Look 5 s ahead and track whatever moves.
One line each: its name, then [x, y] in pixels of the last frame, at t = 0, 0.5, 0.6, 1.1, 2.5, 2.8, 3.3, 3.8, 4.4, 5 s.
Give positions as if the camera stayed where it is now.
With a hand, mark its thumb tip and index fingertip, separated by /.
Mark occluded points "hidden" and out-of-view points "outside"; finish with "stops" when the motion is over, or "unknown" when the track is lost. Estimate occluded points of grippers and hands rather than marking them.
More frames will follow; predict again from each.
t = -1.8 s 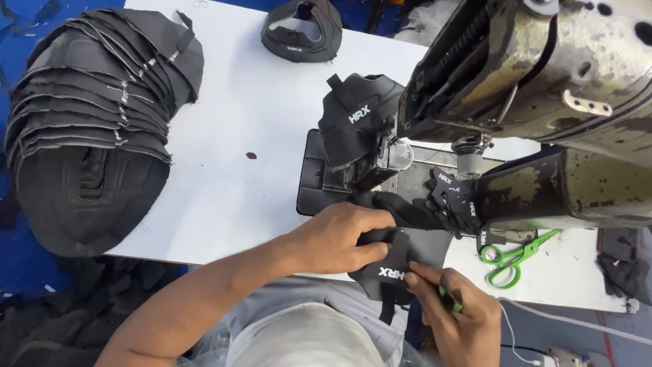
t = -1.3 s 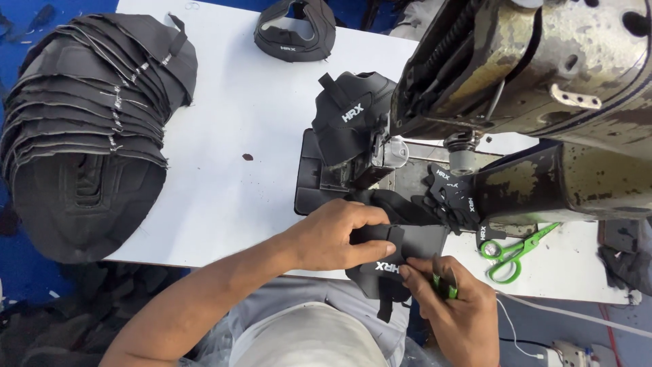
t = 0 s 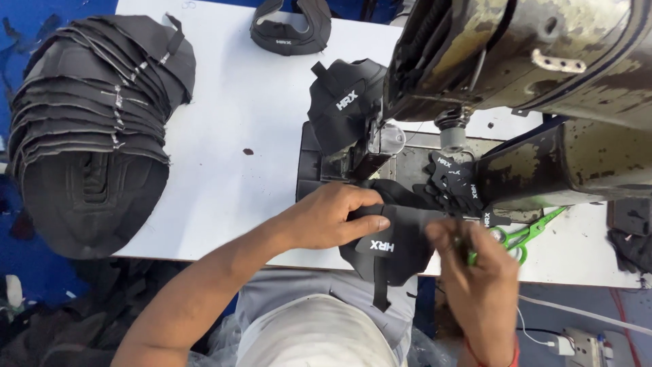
black HRX shoe upper: [392, 236] [381, 238] [381, 239] [379, 240] [379, 239] [379, 239] [377, 236] [376, 222] [374, 189] [376, 181]
green thread snips: [466, 245] [432, 218] [434, 220] [430, 216] [428, 219] [427, 219] [431, 227] [427, 207] [428, 168] hidden
left hand: [385, 224]/[379, 216] [382, 227]/[374, 219] [381, 231]/[372, 222] [375, 240]/[365, 227] [375, 238]/[372, 221] [376, 238]/[366, 227] [371, 235]/[354, 227] [369, 218]/[353, 213] [362, 176]/[359, 176] [362, 166]/[363, 164]
right hand: [425, 236]/[430, 225] [389, 239]/[414, 215] [390, 240]/[418, 218] [393, 239]/[416, 222] [388, 240]/[415, 223] [387, 239]/[414, 221] [390, 245]/[411, 209] [387, 230]/[416, 198] [388, 190]/[403, 158] [387, 178]/[399, 151]

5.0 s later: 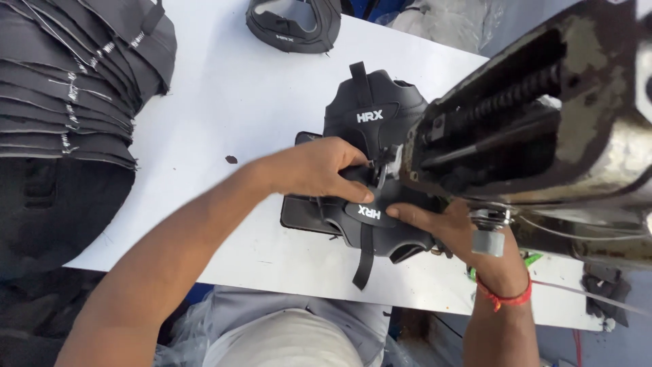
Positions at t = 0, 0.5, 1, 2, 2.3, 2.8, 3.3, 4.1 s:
black HRX shoe upper: [379, 214] [378, 200] [381, 202] [374, 196] [378, 177] [373, 176] [368, 197] [341, 202]
black HRX shoe upper: [371, 113] [371, 113] [371, 113] [371, 113] [371, 113] [371, 113] [371, 113] [310, 133]
left hand: [367, 199]/[365, 189] [363, 174]/[370, 163] [375, 203]/[359, 172] [373, 184]/[378, 145] [374, 178]/[358, 145] [358, 165]/[352, 149] [356, 185]/[349, 188] [306, 174]/[276, 171]
right hand: [391, 213]/[408, 180] [394, 198]/[408, 183] [393, 195]/[404, 194] [409, 196]/[427, 186] [426, 164]/[425, 142] [444, 162]/[457, 137] [468, 210]/[464, 201] [333, 188]/[370, 183]

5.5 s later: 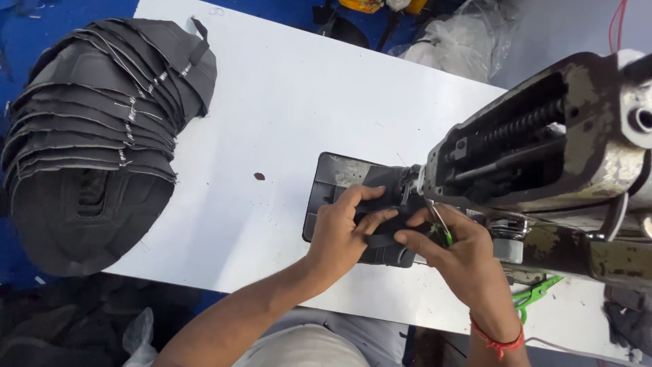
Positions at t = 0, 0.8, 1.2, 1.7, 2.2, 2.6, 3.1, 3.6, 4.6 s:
green thread snips: [440, 223] [450, 226] [447, 221] [446, 221] [458, 227] stops
left hand: [386, 212]/[381, 192] [397, 233]/[387, 183] [395, 219]/[385, 184] [396, 220]/[384, 183] [392, 215]/[381, 182] [383, 219]/[381, 182] [382, 214]/[379, 182] [396, 216]/[380, 183] [396, 214]/[377, 182]
right hand: [406, 234]/[411, 225] [421, 216]/[426, 215] [415, 222]/[420, 217] [414, 222]/[416, 220] [427, 221]/[429, 212] [420, 220]/[427, 221] [417, 219]/[422, 224] [423, 217]/[421, 223] [424, 215]/[430, 206]

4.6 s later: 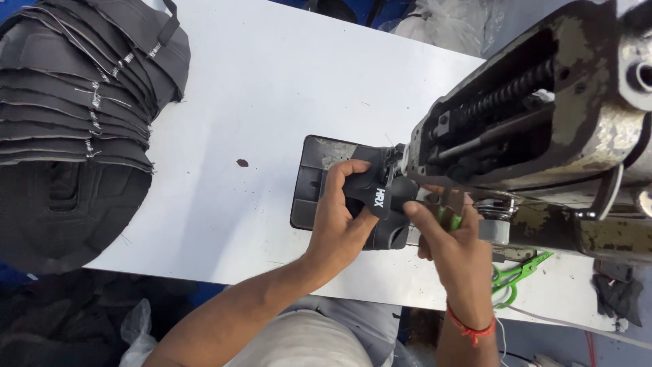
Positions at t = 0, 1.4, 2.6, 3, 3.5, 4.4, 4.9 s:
black HRX shoe upper: [380, 198] [375, 193] [375, 192] [375, 191] [375, 194] [373, 181] [377, 167]
green thread snips: [450, 212] [442, 202] [443, 198] [438, 209] [443, 206] [412, 258] [413, 243]
left hand: [386, 201]/[366, 168] [377, 187]/[380, 180] [379, 206]/[377, 162] [377, 205]/[374, 161] [378, 205]/[378, 161] [382, 192]/[358, 144] [376, 184]/[367, 133]
right hand: [415, 201]/[422, 191] [405, 190]/[407, 197] [406, 182]/[409, 189] [440, 182]/[420, 200] [415, 190]/[416, 189] [383, 237]/[398, 216] [391, 219]/[396, 200]

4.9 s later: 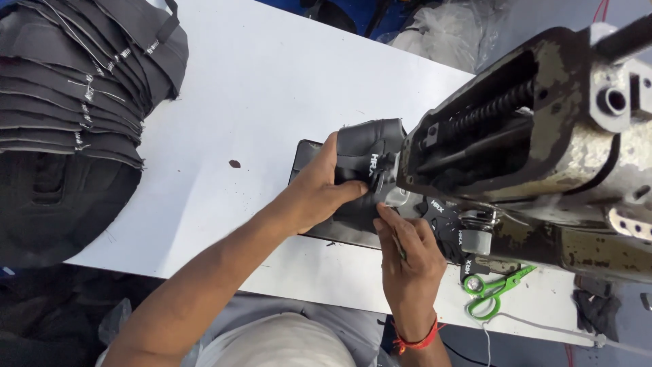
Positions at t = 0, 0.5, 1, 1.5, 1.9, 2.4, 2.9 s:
black HRX shoe upper: [368, 173] [358, 170] [358, 169] [354, 198] [357, 203] [358, 196] [361, 186]
green thread snips: [399, 248] [421, 227] [423, 229] hidden hidden hidden hidden
left hand: [366, 190]/[359, 140] [363, 190]/[334, 150] [345, 165]/[333, 198] [351, 178]/[351, 141] [357, 202]/[373, 164] [358, 198]/[365, 165] [357, 184]/[362, 151]
right hand: [379, 223]/[385, 205] [395, 209]/[397, 191] [396, 211]/[403, 193] [392, 232]/[389, 205] [399, 229]/[390, 201] [410, 216]/[395, 187] [412, 223]/[400, 186]

